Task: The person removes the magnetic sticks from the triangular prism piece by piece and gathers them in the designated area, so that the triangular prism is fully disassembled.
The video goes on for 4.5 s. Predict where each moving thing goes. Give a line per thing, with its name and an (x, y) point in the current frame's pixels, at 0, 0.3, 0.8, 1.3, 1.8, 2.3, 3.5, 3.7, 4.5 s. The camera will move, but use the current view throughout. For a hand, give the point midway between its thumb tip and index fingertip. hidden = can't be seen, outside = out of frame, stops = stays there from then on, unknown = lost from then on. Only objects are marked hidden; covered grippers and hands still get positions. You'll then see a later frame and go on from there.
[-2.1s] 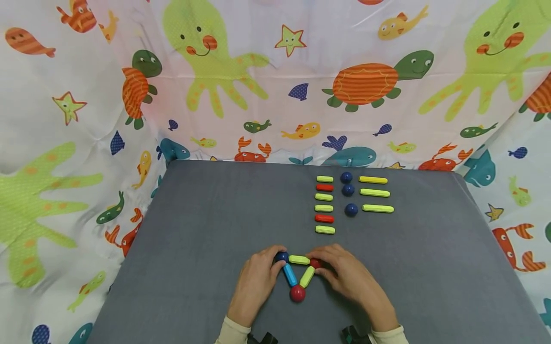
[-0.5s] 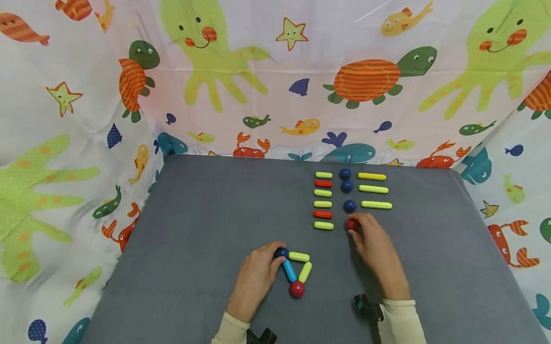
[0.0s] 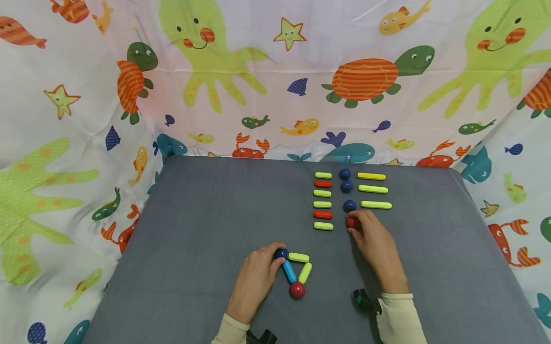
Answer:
short lime-green magnetic stick: (305, 272) (305, 272) (305, 272) (305, 277) (309, 276) (315, 281) (326, 271) (328, 255) (322, 238)
short lime-green magnetic stick: (299, 257) (299, 257) (299, 257) (299, 257) (296, 257) (292, 256) (285, 255) stops
red magnetic ball: (297, 290) (297, 290) (297, 290) (297, 290) (300, 290) (301, 288) (307, 277) stops
dark blue magnetic ball: (282, 254) (281, 255) (281, 254) (280, 255) (278, 257) (274, 260) (272, 265) stops
left hand: (288, 252) (288, 252) (288, 252) (287, 253) (286, 255) (281, 258) (279, 264) stops
right hand: (351, 221) (351, 220) (307, 271) (301, 285) (304, 286) (309, 284) (319, 271) (322, 257) (321, 238)

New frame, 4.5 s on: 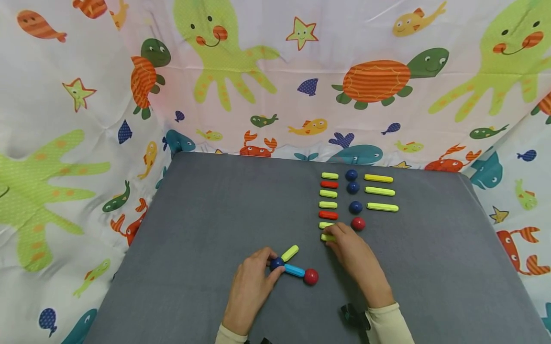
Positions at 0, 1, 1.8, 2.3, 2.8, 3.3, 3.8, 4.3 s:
short lime-green magnetic stick: (290, 253) (290, 254) (286, 258) (286, 261) (286, 261) (297, 250) (323, 248) (327, 252)
right hand: (327, 239) (310, 241) (285, 257) (285, 258) (285, 260) (296, 250) (324, 248) (327, 254)

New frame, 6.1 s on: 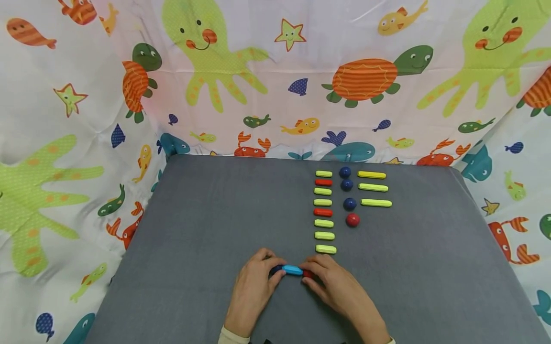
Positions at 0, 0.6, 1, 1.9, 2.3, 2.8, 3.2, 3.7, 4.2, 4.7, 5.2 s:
red magnetic ball: (308, 274) (329, 266) (344, 257) (355, 238) stops
right hand: (302, 274) (323, 265) (338, 255) (351, 237) (350, 236) (304, 259) (287, 273) (288, 273) (287, 270) stops

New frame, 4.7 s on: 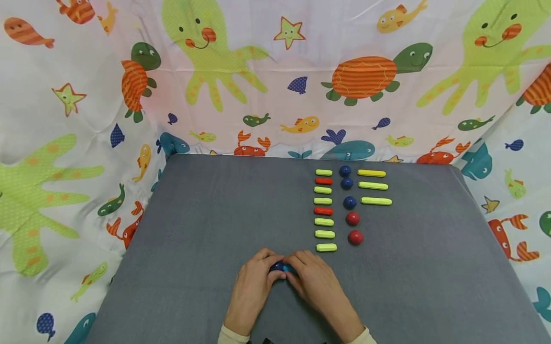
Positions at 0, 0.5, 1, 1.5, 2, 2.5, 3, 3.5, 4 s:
short light-blue magnetic stick: (289, 269) (292, 269) (314, 266) (323, 265) (324, 264) (322, 266) (325, 266) stops
left hand: (288, 265) (288, 265) (289, 265) (288, 266) (288, 265) (287, 264) (273, 258) (274, 260) (277, 261)
right hand: (286, 267) (290, 267) (312, 267) (320, 265) (319, 264) (310, 262) (292, 262) (274, 274) (281, 279)

